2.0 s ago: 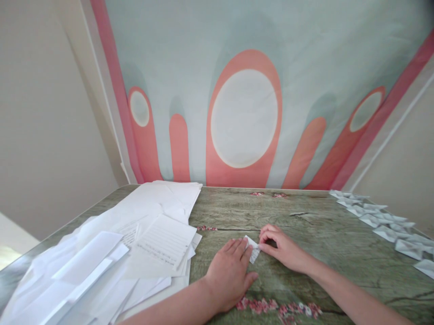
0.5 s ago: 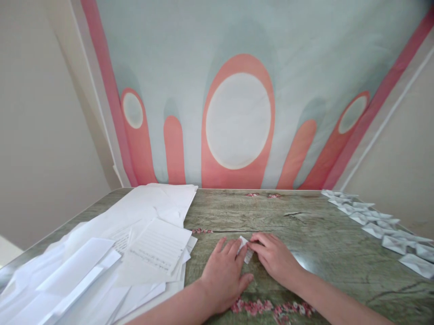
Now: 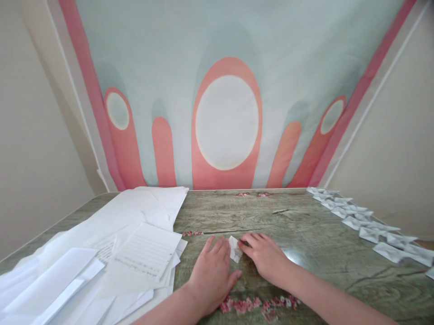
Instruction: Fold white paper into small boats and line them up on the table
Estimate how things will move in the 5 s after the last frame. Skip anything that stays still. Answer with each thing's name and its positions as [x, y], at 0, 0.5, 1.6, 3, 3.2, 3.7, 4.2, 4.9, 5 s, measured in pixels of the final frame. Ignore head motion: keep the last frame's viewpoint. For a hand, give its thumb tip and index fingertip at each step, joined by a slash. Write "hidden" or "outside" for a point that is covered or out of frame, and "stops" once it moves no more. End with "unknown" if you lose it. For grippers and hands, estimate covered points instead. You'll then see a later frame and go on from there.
small folded white paper: [235, 249] [233, 248] [234, 247] [235, 248] [234, 250] [234, 260] [235, 251] [240, 256] [239, 253]
left hand: [242, 271]/[234, 247] [235, 265]/[229, 248] [231, 260]/[229, 248] [229, 256]/[237, 243] [230, 260]/[237, 245] [231, 264]/[234, 241] [232, 255]/[237, 248] [237, 258]/[232, 261] [236, 255]/[232, 259]
right hand: [248, 252]/[238, 246] [249, 251]/[239, 245] [250, 251]/[241, 246] [245, 254]/[236, 245] [244, 254]/[235, 248] [242, 258]/[232, 247] [240, 260]/[237, 234] [235, 264]/[233, 266] [237, 258]/[235, 264]

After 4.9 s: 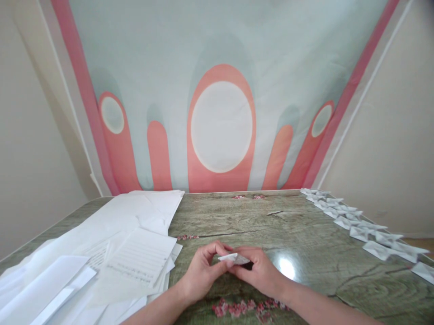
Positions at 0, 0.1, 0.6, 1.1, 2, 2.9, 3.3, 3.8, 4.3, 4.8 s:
small folded white paper: [235, 259] [234, 256] [231, 253] [231, 255] [232, 254] [230, 253] stops
left hand: [232, 261]/[227, 264] [231, 258]/[226, 262] [225, 258]/[227, 253] [221, 261]/[224, 264] [223, 254]/[222, 257] [222, 255]/[223, 253] [227, 270]/[230, 263] [225, 271]/[230, 260] [225, 272]/[230, 262] [226, 272]/[228, 265]
right hand: [230, 267]/[228, 269] [232, 261]/[230, 267] [243, 252]/[238, 255] [241, 257]/[240, 263] [239, 255]/[244, 262] [240, 255]/[243, 258] [239, 255]/[243, 258] [248, 261]/[233, 255] [244, 262]/[233, 257] [245, 259]/[237, 259]

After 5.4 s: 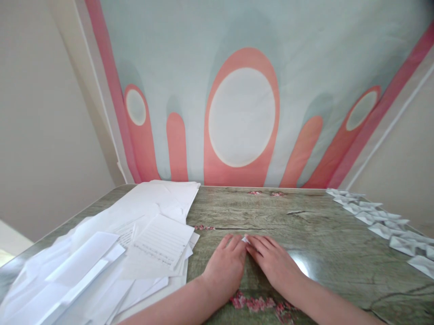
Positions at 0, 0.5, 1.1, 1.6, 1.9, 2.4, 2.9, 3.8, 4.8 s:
small folded white paper: [245, 240] [243, 243] [241, 243] [245, 248] [245, 247] [248, 246] [251, 249] [247, 248] [245, 248]
left hand: [246, 262]/[247, 248] [241, 255]/[240, 249] [233, 255]/[232, 252] [240, 252]/[244, 248] [241, 252]/[243, 248] [245, 256]/[248, 241] [248, 261]/[254, 243] [242, 256]/[251, 239] [239, 249]/[247, 245]

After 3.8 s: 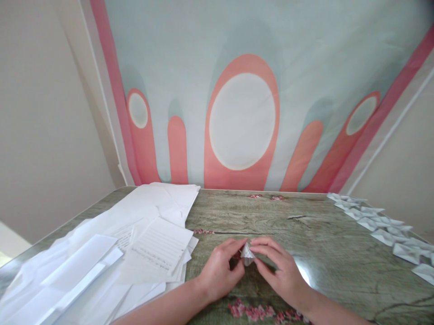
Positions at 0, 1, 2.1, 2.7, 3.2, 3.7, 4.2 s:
left hand: [241, 261]/[251, 244] [239, 255]/[247, 250] [242, 265]/[245, 257] [241, 276]/[247, 258] [240, 281]/[248, 259] [239, 285]/[247, 263] [240, 262]/[242, 261]
right hand: [259, 259]/[250, 252] [258, 258]/[243, 254] [254, 260]/[244, 262] [258, 269]/[245, 267] [261, 271]/[244, 265] [267, 280]/[246, 260] [254, 267]/[244, 264]

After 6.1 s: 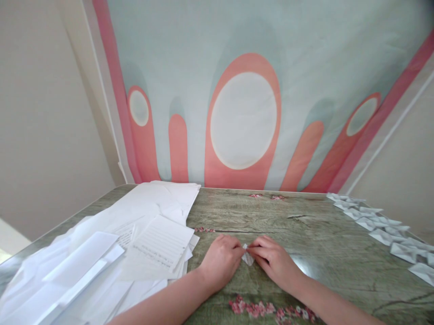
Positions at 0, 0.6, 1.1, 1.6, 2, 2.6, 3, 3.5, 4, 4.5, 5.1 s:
left hand: [243, 256]/[243, 258] [248, 268]/[246, 258] [248, 268]/[244, 257] [245, 268]/[243, 259] [245, 266]/[243, 258] [242, 259]/[243, 244] [243, 263]/[243, 251] [250, 256]/[246, 257] [253, 257]/[248, 259] [243, 255]/[246, 257] [244, 259]/[244, 259]
right hand: [252, 253]/[244, 255] [259, 261]/[248, 259] [261, 262]/[249, 260] [260, 261]/[252, 259] [266, 253]/[254, 254] [254, 253]/[255, 255] [253, 256]/[254, 259] [250, 260]/[252, 263] [255, 259]/[253, 261] [261, 255]/[255, 258] [257, 255]/[258, 264]

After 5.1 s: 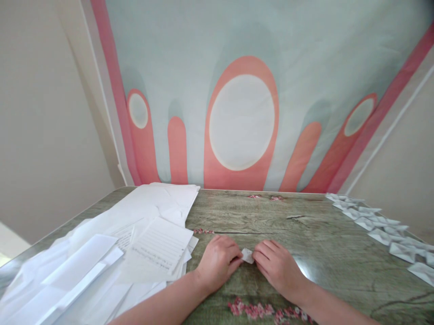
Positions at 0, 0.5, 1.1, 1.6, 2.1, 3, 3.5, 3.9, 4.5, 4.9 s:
left hand: [243, 261]/[243, 261] [244, 263]/[244, 265] [242, 252]/[240, 257] [243, 250]/[238, 255] [243, 252]/[237, 253] [244, 253]/[244, 251] [246, 263]/[247, 261] [244, 271]/[247, 261] [242, 277]/[247, 260] [238, 284]/[245, 262]
right hand: [255, 256]/[256, 265] [254, 258]/[254, 264] [253, 252]/[255, 261] [252, 250]/[257, 257] [252, 250]/[256, 255] [252, 251]/[253, 252] [253, 251]/[253, 252] [251, 249]/[252, 251] [251, 250]/[254, 240] [254, 250]/[256, 239]

